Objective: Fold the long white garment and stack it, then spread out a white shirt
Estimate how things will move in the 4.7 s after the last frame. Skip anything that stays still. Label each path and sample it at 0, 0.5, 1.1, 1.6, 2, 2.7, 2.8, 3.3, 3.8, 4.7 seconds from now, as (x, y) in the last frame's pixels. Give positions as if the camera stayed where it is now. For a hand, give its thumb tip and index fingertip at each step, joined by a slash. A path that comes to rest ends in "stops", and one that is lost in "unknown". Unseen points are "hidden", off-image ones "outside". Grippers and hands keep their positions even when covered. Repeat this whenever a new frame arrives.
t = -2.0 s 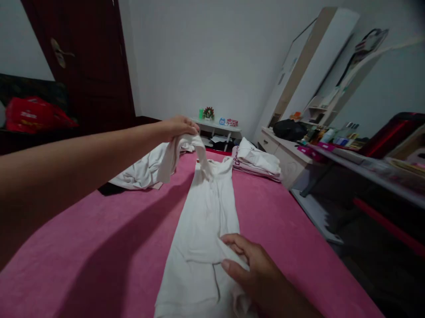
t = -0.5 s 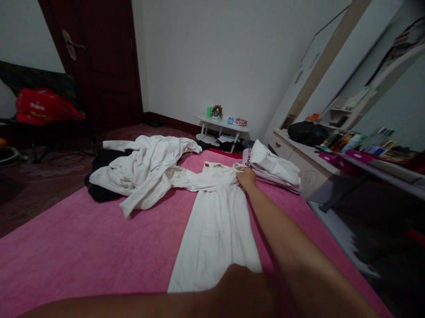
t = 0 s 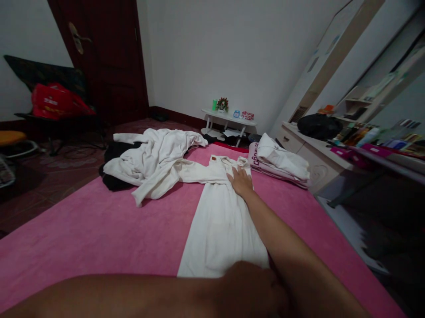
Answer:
long white buttoned garment: (222, 216) (224, 216) (220, 225) (221, 228) (226, 199) (224, 236) (226, 240) (230, 245) (235, 244) (230, 241)
left hand: outside/(279, 310) outside (151, 183)/(146, 183) (155, 142)/(149, 149) (289, 312)/(274, 302) (224, 217)/(241, 217) (218, 222)/(236, 221) outside/(235, 312) outside/(258, 287) (209, 239)/(219, 225)
right hand: (228, 172)/(235, 164) (234, 185)/(237, 178) (235, 188)/(236, 183) (237, 189)/(237, 183) (246, 183)/(240, 186) (240, 195)/(233, 188) (242, 205)/(232, 193) outside (282, 296)/(274, 306) (266, 239)/(262, 219)

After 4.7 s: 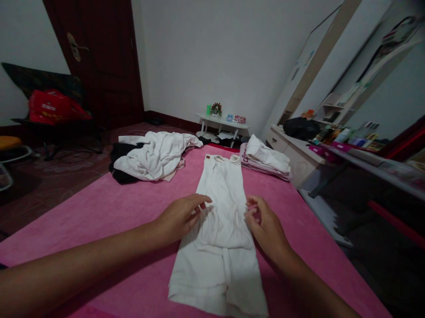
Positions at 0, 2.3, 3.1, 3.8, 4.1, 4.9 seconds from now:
long white buttoned garment: (221, 216) (220, 197) (218, 185) (219, 183) stops
left hand: (205, 213)/(212, 204) (212, 177)/(204, 166) (189, 191)/(198, 192) (221, 199)/(224, 190) (229, 209)/(231, 201) (224, 197)/(227, 199)

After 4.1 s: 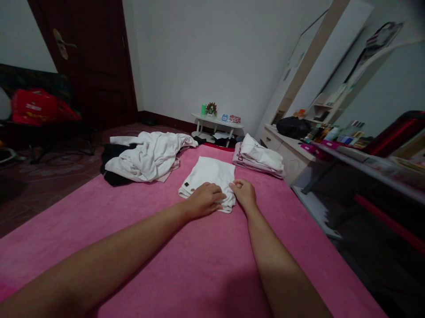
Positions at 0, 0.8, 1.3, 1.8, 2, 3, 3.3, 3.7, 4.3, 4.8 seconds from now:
left hand: (224, 207)/(226, 199) (219, 196)/(222, 197) (218, 197)/(215, 199) (215, 187)/(214, 190) (216, 192)/(216, 189) (212, 182)/(215, 186) (213, 184)/(216, 186) (220, 208)/(219, 207) (185, 162)/(187, 162) (197, 183)/(188, 175)
right hand: (232, 183)/(234, 183) (232, 210)/(229, 203) (242, 217)/(237, 215) (230, 184)/(233, 182) (229, 182)/(232, 181) (221, 199)/(220, 187) (224, 195)/(224, 191) (236, 199)/(233, 200) (231, 192)/(237, 200) (223, 193)/(236, 176)

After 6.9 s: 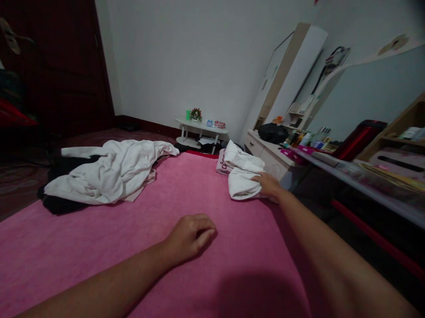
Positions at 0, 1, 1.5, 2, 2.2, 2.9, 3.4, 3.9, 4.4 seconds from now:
long white buttoned garment: (249, 185) (248, 193) (247, 191) (247, 197) stops
white long-sleeved shirt: (110, 173) (110, 173) (110, 173) (110, 173) (110, 173) (114, 168) (110, 173) (115, 179) (131, 177)
left hand: (214, 231)/(218, 236) (212, 237)/(215, 242) (211, 237)/(216, 239) (210, 239)/(216, 240) (210, 241)/(216, 241) (113, 168)/(100, 156) (122, 153)/(130, 152) (194, 246)/(204, 247) (110, 170)/(102, 165)
right hand: (255, 190)/(252, 180) (247, 187)/(251, 182) (263, 202)/(254, 185) unknown

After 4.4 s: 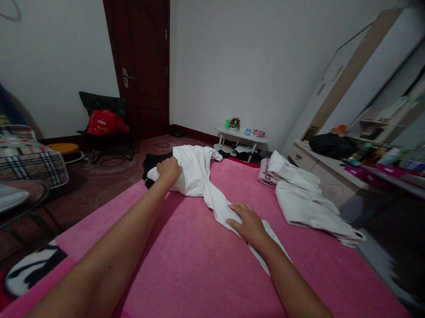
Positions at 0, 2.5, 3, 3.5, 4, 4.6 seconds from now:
white long-sleeved shirt: (193, 174) (243, 187) (250, 181) (238, 199) (235, 200) (233, 203)
left hand: (181, 167)/(175, 163) (208, 186)/(211, 178) (200, 144)/(203, 148) (199, 150)/(197, 151) (204, 155)/(199, 152) (217, 162)/(213, 157)
right hand: (229, 220)/(228, 206) (277, 195)/(273, 195) unknown

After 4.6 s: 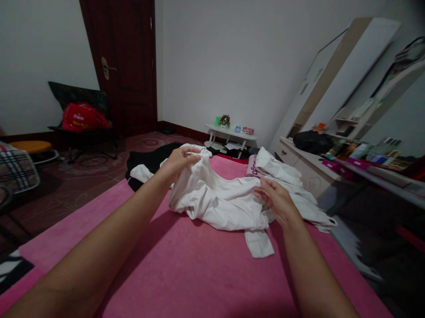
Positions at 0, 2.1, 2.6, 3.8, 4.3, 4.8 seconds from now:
white long-sleeved shirt: (219, 199) (207, 214) (226, 208) (228, 189) (222, 188) (226, 187)
right hand: (258, 182)/(261, 181) (223, 213)/(231, 189) (261, 191)/(260, 175) (254, 236)/(250, 230) (238, 195)/(233, 192) (165, 250)/(153, 256)

